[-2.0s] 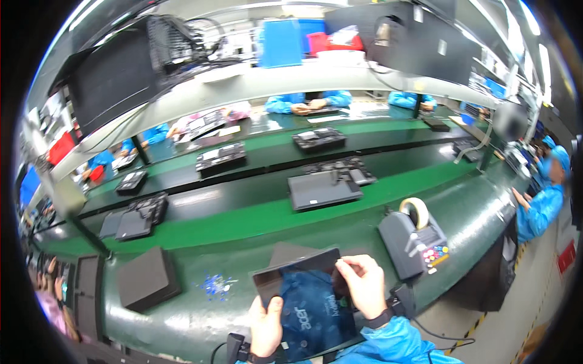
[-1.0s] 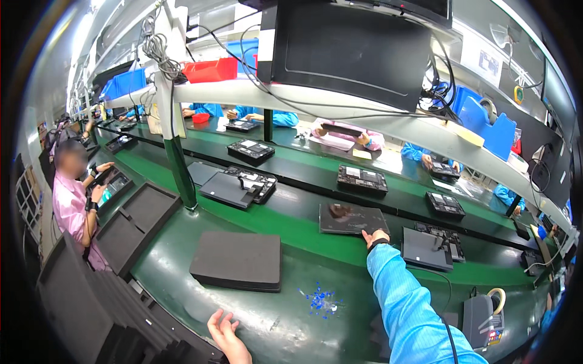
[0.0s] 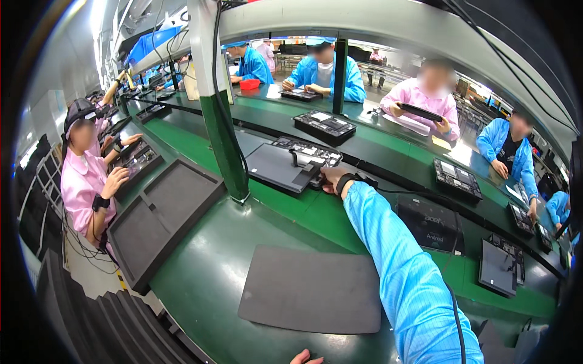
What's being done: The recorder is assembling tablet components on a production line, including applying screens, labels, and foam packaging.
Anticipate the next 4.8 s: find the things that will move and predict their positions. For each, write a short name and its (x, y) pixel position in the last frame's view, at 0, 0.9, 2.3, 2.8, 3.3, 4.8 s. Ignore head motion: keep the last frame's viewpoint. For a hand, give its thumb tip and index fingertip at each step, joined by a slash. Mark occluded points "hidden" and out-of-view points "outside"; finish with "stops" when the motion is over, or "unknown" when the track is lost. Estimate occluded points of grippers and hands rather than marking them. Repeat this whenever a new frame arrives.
tablet with attached screen panel: (293, 164) (285, 160) (526, 338) hidden (498, 356) outside
tablet with attached screen panel: (500, 264) (500, 264) (500, 264) (500, 264) (500, 264) (481, 253)
left hand: outside/(320, 361) outside outside unknown
right hand: (319, 168)/(321, 174) (312, 162)/(309, 165) unknown

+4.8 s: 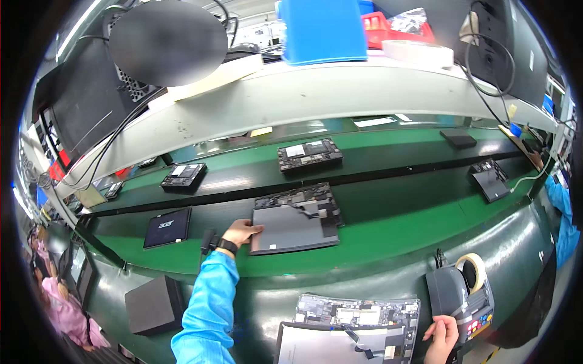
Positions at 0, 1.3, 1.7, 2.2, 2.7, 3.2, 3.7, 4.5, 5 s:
tablet with attached screen panel: (348, 335) (335, 350) (333, 337) (339, 339) (337, 339) (335, 341) (303, 332) (362, 323) (356, 323)
tablet with attached screen panel: (296, 220) (315, 339) stops
left hand: (262, 227)/(259, 229) (268, 358)/(257, 359) (300, 310)/(300, 308) (303, 317)/(298, 314) (310, 313)/(303, 311) (235, 318)/(228, 320) (261, 330)/(263, 313) (306, 291)/(298, 287) (301, 327)/(291, 333)
right hand: (441, 322)/(435, 319) outside/(378, 360) (380, 359)/(371, 350) (381, 359)/(372, 352) (382, 361)/(373, 352) (385, 362)/(376, 353) outside (416, 330)/(413, 325) (405, 335)/(402, 328)

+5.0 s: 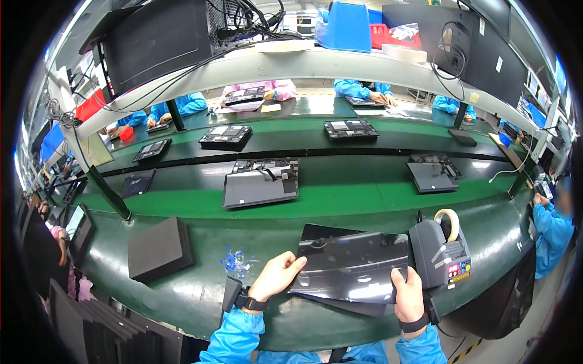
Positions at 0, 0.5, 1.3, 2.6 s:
tablet with attached screen panel: (352, 264) (350, 265) (348, 280) (351, 307)
left hand: (305, 260)/(295, 268) (307, 261)/(295, 270) (298, 261)/(296, 246) (313, 282)/(308, 268)
right hand: (395, 271)/(392, 267) (408, 269)/(419, 268) (397, 275)/(401, 262) (370, 291)/(379, 283)

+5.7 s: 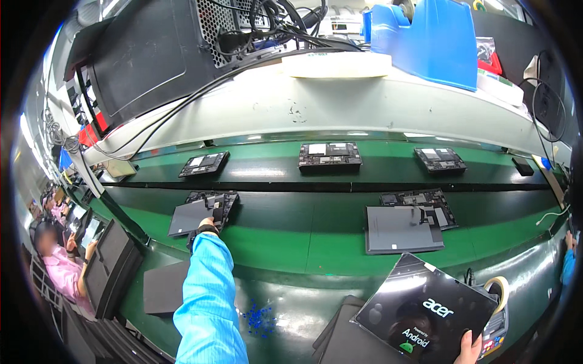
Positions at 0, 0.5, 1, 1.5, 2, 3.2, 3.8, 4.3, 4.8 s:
tablet with attached screen panel: (424, 311) (424, 313) (422, 309) (405, 347) outside outside outside outside outside
tablet with attached screen panel: (204, 213) (220, 211) (218, 210) (264, 249) (276, 276) (278, 281) stops
small piece of masking tape: hidden hidden hidden hidden hidden hidden outside (420, 359) (418, 362)
left hand: (240, 216)/(244, 216) (228, 214)/(234, 213) (233, 206)/(233, 209) (263, 266)/(264, 265) (282, 293)/(284, 289) outside/(323, 353) outside/(333, 355) outside/(340, 359) outside/(339, 360)
right hand: (469, 334)/(472, 324) (472, 333)/(471, 326) (474, 334)/(471, 334) (466, 353)/(469, 337) outside/(468, 348) outside outside (423, 348)/(423, 349) (422, 355)/(425, 351)

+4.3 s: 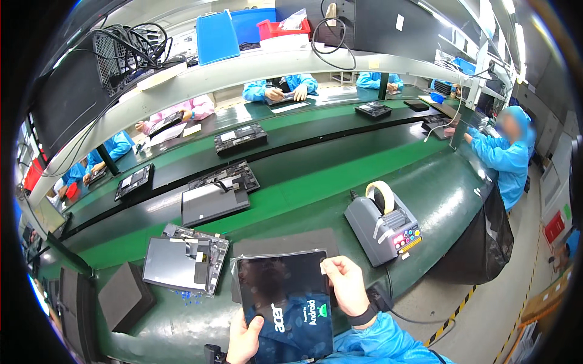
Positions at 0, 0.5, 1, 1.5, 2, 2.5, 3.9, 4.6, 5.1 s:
tablet with attached screen panel: (285, 308) (285, 309) (255, 295) (283, 180) (242, 185) stops
tablet with attached screen panel: (219, 194) (219, 194) (219, 194) (219, 194) (166, 198) (156, 201) (275, 291) (267, 298) (258, 302)
small piece of masking tape: (324, 268) (319, 266) (287, 233) (278, 212) (271, 193) stops
left hand: (262, 317)/(260, 303) (260, 319)/(259, 304) (241, 300)/(242, 287) (230, 325)/(233, 319) (227, 322)/(231, 320) (227, 323)/(232, 320) (238, 291)/(224, 288) (216, 282)/(207, 275) (236, 280)/(237, 284)
right hand: (327, 262)/(328, 264) (326, 265)/(327, 261) (292, 236)/(301, 247) (314, 192)/(321, 183) (219, 189)/(236, 184) (202, 186)/(206, 191) (331, 268)/(354, 264) (320, 301)/(313, 298) (316, 301)/(310, 300)

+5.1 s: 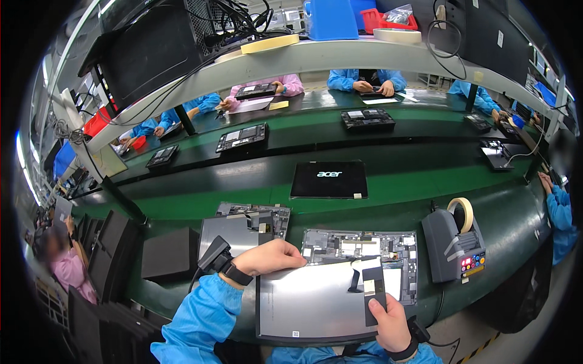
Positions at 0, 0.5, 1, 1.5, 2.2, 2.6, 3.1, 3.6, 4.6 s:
tablet with attached screen panel: (328, 293) (330, 292) (334, 291) (335, 288) (308, 297) (373, 239) (371, 272) (347, 272) (345, 276)
left hand: (304, 263)/(302, 267) (308, 268)/(300, 273) (310, 263)/(306, 260) (304, 265)/(301, 262) (223, 272)/(223, 268) (332, 213)/(339, 230) (324, 214)/(319, 212) (310, 264)/(300, 273) (311, 266)/(295, 275)

